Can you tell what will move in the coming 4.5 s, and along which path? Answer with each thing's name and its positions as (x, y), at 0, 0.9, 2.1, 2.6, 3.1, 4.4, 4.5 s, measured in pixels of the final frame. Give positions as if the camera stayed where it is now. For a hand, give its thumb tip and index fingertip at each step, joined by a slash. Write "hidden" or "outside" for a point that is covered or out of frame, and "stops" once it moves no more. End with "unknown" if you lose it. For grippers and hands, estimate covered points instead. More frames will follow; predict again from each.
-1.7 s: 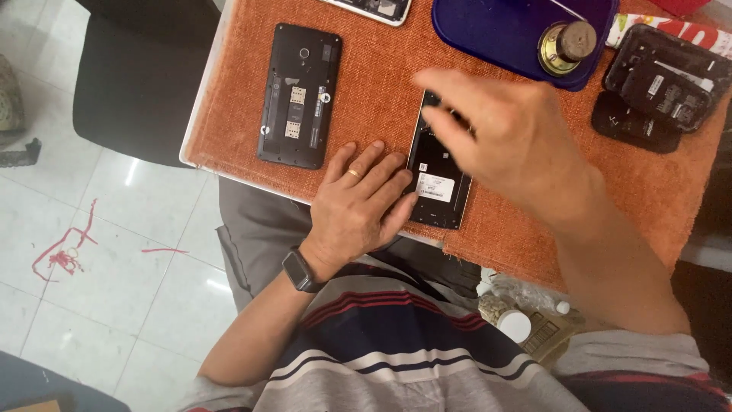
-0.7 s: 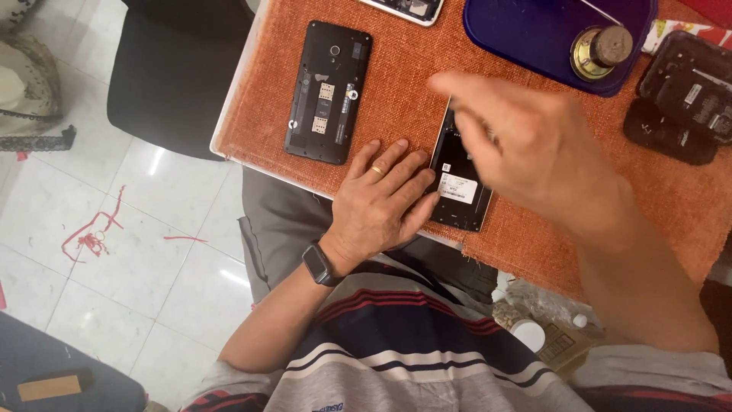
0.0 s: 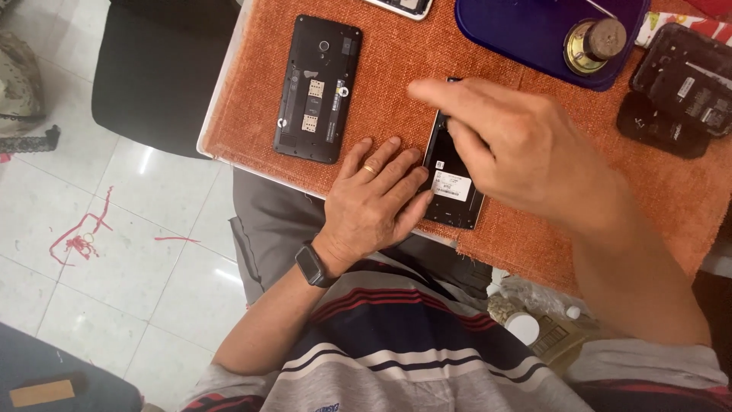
right hand: (455, 111)/(419, 82) (453, 110)/(423, 72) (457, 103)/(433, 71) (445, 104)/(431, 71) (470, 98)/(435, 64) (462, 106)/(427, 67) (462, 103)/(434, 61)

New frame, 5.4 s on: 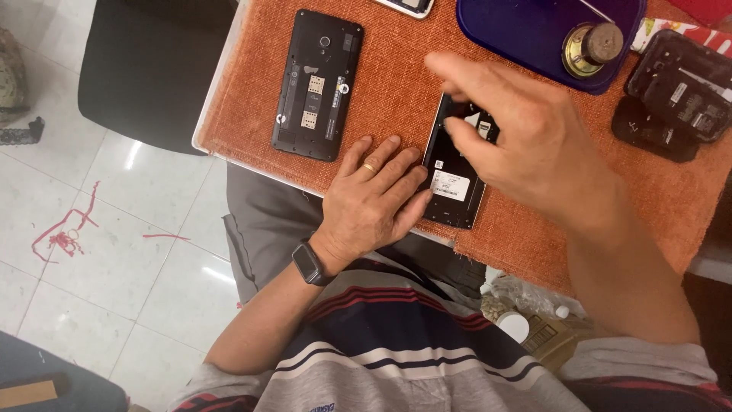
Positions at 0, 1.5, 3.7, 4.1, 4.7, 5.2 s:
black precision screwdriver: hidden (516, 97) hidden outside (534, 142) (581, 116)
left hand: (433, 188)/(425, 171) (453, 131)/(450, 115) (596, 8)/(602, 7) (416, 138)/(418, 138) (432, 192)/(426, 172) (432, 186)/(425, 169)
right hand: (468, 109)/(435, 59) (511, 90)/(495, 26) unknown

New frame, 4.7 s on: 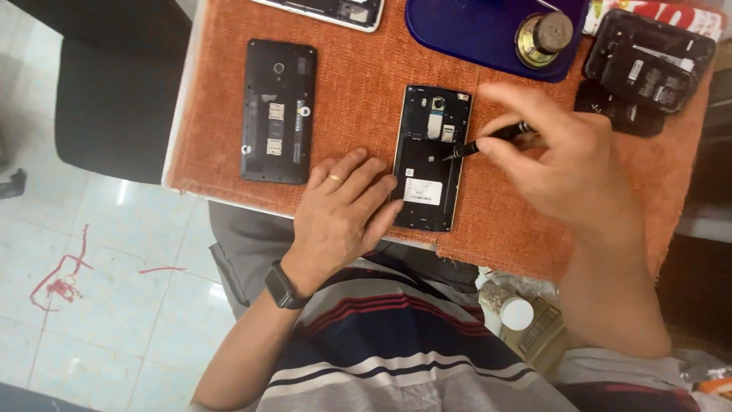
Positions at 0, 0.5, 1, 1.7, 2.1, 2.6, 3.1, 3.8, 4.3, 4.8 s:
black precision screwdriver: (492, 138) (533, 108) (538, 102) (506, 118) (505, 117) (506, 116) (494, 125) (483, 111) (469, 117) (491, 111)
right hand: (484, 137)/(479, 96) (511, 88)/(541, 59) (525, 76)/(544, 51) (494, 89)/(508, 67) (490, 88)/(505, 67) (492, 87)/(506, 68) (478, 103)/(482, 93) (454, 96)/(462, 88) (467, 116)/(444, 99) (468, 98)/(465, 85)

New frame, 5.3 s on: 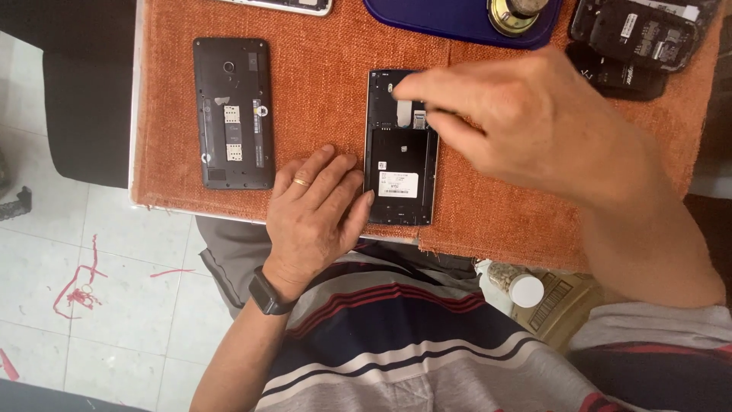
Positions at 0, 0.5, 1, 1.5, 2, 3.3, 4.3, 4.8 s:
black precision screwdriver: (455, 99) (452, 99) (449, 103) (446, 106) (453, 110) hidden (459, 115) (438, 125)
right hand: (428, 101)/(404, 88) (444, 93)/(406, 57) (428, 76)/(406, 85) (413, 111)/(402, 71) (458, 103)/(415, 56) (438, 125)/(397, 106) (452, 111)/(463, 120) (448, 119)/(442, 128)

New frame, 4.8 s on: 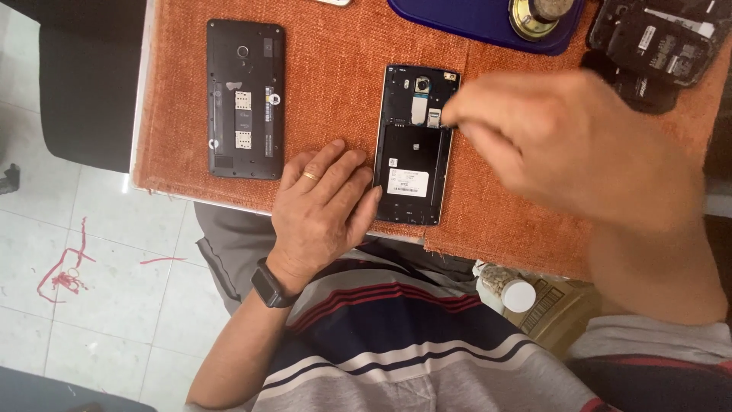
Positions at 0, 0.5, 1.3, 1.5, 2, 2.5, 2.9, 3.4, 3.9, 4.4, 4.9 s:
black precision screwdriver: (454, 124) (477, 104) (471, 104) (470, 105) (470, 107) (470, 108) (472, 100) (464, 110) (456, 119) (481, 113) (473, 106)
right hand: (465, 118)/(458, 126) (467, 98)/(444, 71) (446, 124)/(407, 111) (453, 87)/(432, 61) (427, 112)/(392, 96) (461, 101)/(430, 73) (456, 104)/(427, 41) (455, 107)/(417, 82) (471, 115)/(422, 90) (459, 110)/(472, 122) (465, 103)/(436, 73)

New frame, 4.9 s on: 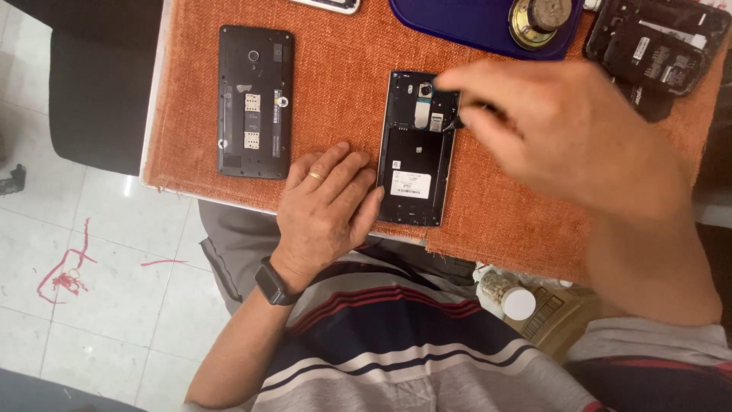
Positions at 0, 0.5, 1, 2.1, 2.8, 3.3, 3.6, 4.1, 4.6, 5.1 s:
black precision screwdriver: (475, 110) (457, 117) (474, 113) hidden hidden (485, 102) (481, 104) (478, 103) (484, 106) (477, 112)
right hand: (467, 107)/(440, 77) (457, 116)/(429, 94) (465, 114)/(436, 88) (475, 106)/(429, 69) (473, 116)/(430, 74) (458, 81)/(460, 61) (450, 89)/(450, 61) (481, 92)/(441, 57) (451, 83)/(468, 67) (487, 97)/(452, 64)

